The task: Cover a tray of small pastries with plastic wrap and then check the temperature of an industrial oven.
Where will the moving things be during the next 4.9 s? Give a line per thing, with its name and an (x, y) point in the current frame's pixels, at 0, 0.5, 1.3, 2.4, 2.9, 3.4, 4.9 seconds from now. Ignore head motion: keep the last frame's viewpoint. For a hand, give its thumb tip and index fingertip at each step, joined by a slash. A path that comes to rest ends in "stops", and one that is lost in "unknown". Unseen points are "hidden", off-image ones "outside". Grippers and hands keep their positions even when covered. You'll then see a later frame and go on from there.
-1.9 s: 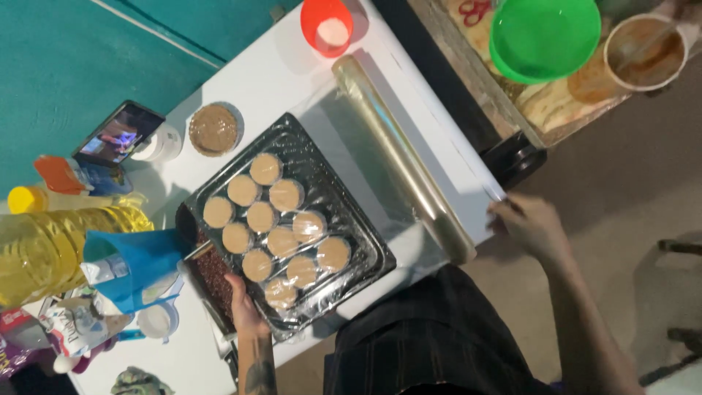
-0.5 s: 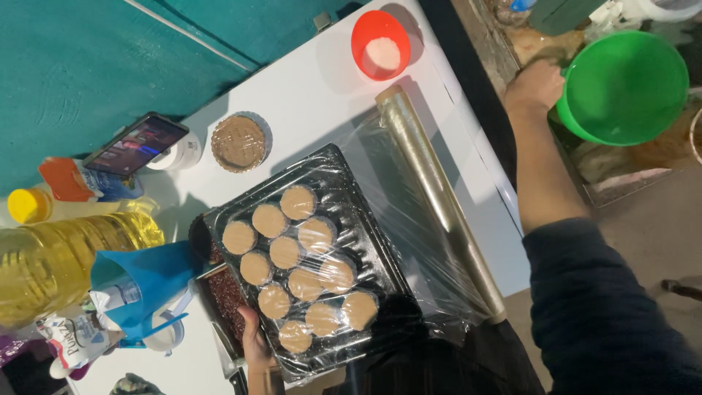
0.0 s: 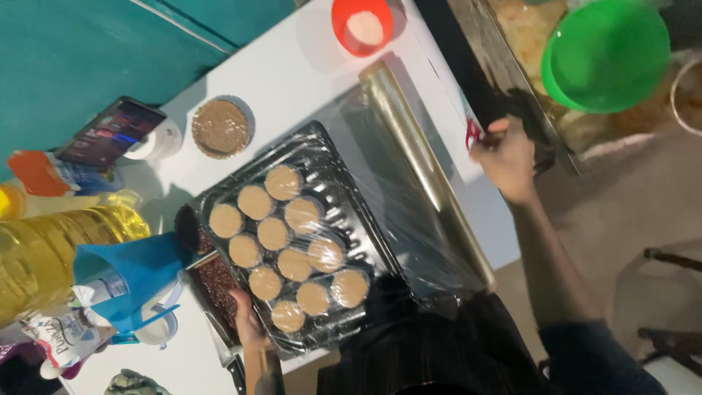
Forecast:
black baking tray of round pastries: (298, 241) (283, 214) (277, 223) (261, 229) (249, 234) (238, 246) (233, 277)
red-handled scissors: (473, 131) (511, 342) (463, 311) (453, 294) (425, 271) (407, 248) (311, 146)
left hand: (233, 290)/(261, 267) (217, 276)/(240, 247) (212, 281)/(231, 246) (197, 294)/(219, 259) (187, 303)/(208, 269) (180, 320)/(206, 281) (175, 347)/(199, 309)
right hand: (474, 142)/(493, 128) (525, 355)/(496, 333) (472, 321)/(446, 303) (455, 301)/(437, 291) (431, 281)/(417, 274) (409, 255)/(398, 257) (316, 145)/(307, 156)

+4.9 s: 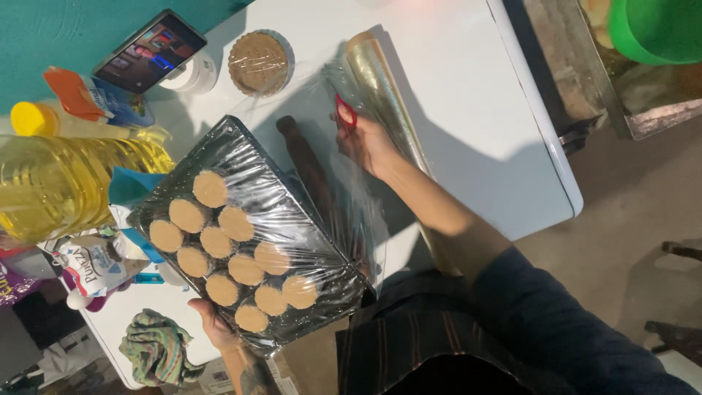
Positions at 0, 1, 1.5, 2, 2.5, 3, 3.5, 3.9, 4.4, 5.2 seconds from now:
black baking tray of round pastries: (248, 239) (244, 249) (239, 250) (245, 234) (293, 220) (322, 215) (328, 226) (334, 233) (348, 244) (331, 262)
red-handled scissors: (341, 105) (319, 59) (346, 117) (344, 128) (344, 128) hidden hidden hidden hidden hidden
left hand: (190, 302)/(214, 268) (189, 313)/(211, 282) (183, 315)/(204, 281) (183, 307)/(203, 274) (210, 287)/(234, 255) (238, 274)/(262, 245) (245, 285)/(267, 255) (256, 302)/(285, 271) (284, 321)/(304, 283) (273, 348)/(288, 308)
right hand: (345, 107)/(334, 119) (315, 58)/(317, 74) (354, 130)/(353, 119) (319, 146)/(310, 159) (332, 181)/(321, 181) (339, 186)/(327, 185) (394, 202)/(380, 198) (409, 203)/(393, 199) (366, 177)/(350, 172) (315, 105)/(264, 81)

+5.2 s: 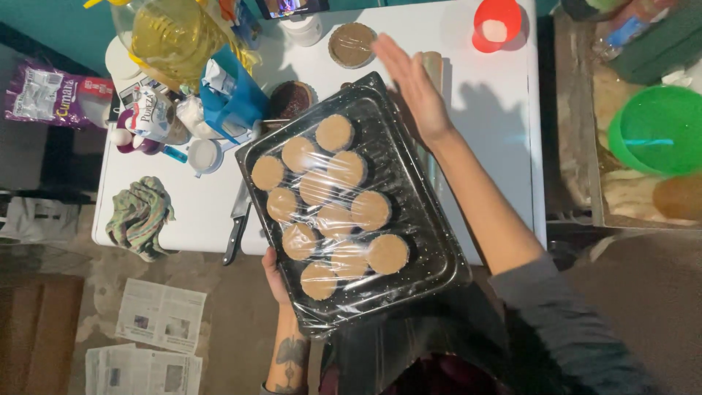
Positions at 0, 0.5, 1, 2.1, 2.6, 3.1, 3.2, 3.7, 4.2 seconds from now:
black baking tray of round pastries: (351, 206) (358, 203) (355, 168) (372, 138) (388, 145) (397, 162) (405, 166) (465, 210) (538, 318)
left hand: (270, 247)/(298, 224) (277, 237)/(307, 214) (282, 204)/(310, 182) (312, 184)/(337, 166) (320, 187)/(343, 174) (327, 193)/(353, 183) (330, 192)/(357, 182) (312, 105)/(373, 121) (471, 208)/(486, 235)
right hand: (423, 61)/(392, 39) (422, 108)/(379, 127) (493, 203)/(445, 186) (444, 193)/(411, 176) (426, 225)/(406, 209) (434, 244)/(425, 221) (440, 249)/(430, 225) (521, 306)/(506, 290) outside/(618, 380)

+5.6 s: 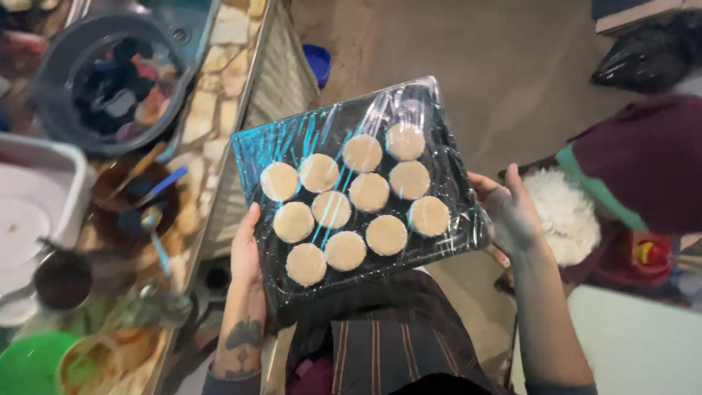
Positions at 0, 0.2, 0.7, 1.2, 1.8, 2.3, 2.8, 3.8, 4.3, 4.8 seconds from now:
black baking tray of round pastries: (356, 200) (358, 151) (361, 112) (357, 97) (370, 89) (401, 83) (427, 72) (436, 93) (428, 104) (431, 111)
left hand: (254, 204)/(283, 193) (261, 173)/(285, 162) (272, 133)/(294, 122) (266, 109)/(294, 102) (280, 90)/(303, 85) (318, 56)/(341, 55) (364, 25)/(382, 37) (398, 28)/(414, 50) (386, 45)/(395, 66) (391, 57)/(396, 69)
right hand: (511, 163)/(457, 175) (506, 146)/(474, 142) (487, 119)/(477, 118) (479, 120)/(478, 110) (480, 124)/(479, 114) (499, 135)/(489, 126) (485, 154)/(486, 139) (453, 177)/(459, 167) (442, 186)/(448, 177) (444, 188)/(451, 180)

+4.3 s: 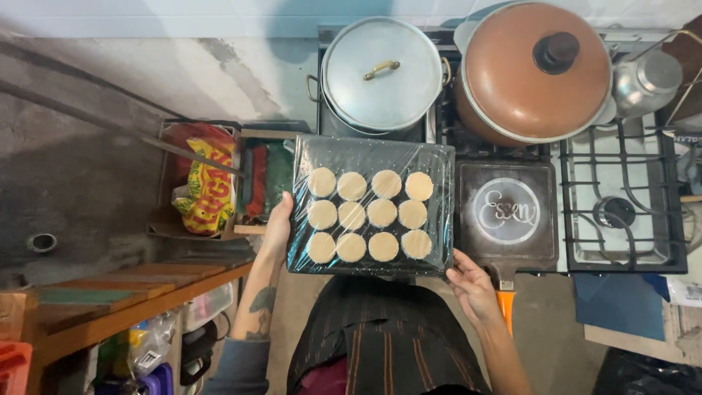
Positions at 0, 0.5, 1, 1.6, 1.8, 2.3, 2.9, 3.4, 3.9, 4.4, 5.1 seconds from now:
black baking tray of round pastries: (372, 205) (379, 203) (375, 196) (367, 191) (372, 186) (369, 139) (369, 139) hidden hidden hidden hidden
left hand: (286, 193)/(310, 193) (299, 187)/(313, 186) (296, 184)/(300, 176) (305, 190)/(290, 161) (309, 187)/(293, 158) (277, 177)/(256, 153) (237, 271)/(230, 267) (267, 315)/(269, 316) (326, 381)/(329, 386) (435, 380)/(443, 376) outside
right hand: (450, 271)/(446, 248) (452, 267)/(450, 245) (458, 255)/(453, 237) (439, 207)/(451, 181) (443, 201)/(457, 175) (450, 179)/(468, 150) (224, 147)/(203, 127) (186, 310)/(176, 320) outside outside outside

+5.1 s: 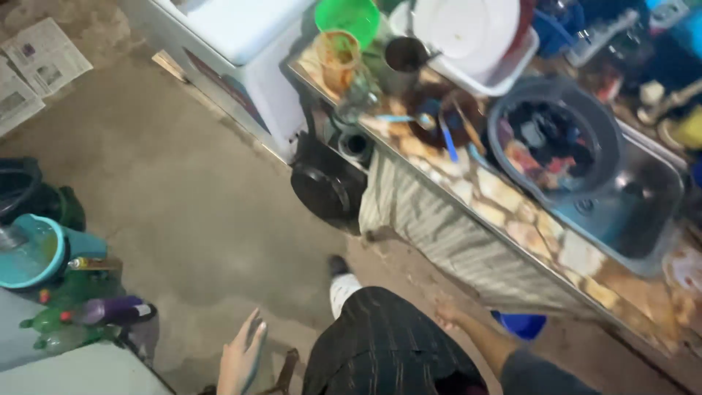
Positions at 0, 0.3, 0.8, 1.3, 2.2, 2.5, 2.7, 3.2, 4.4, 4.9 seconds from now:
left hand: (265, 322)/(256, 307) (256, 252)/(251, 243) (177, 147)/(178, 146) (157, 4)/(164, 6) outside outside outside outside outside outside
right hand: (427, 312)/(430, 315) (387, 246)/(391, 258) (224, 102)/(227, 101) outside/(292, 3) outside outside outside outside outside outside

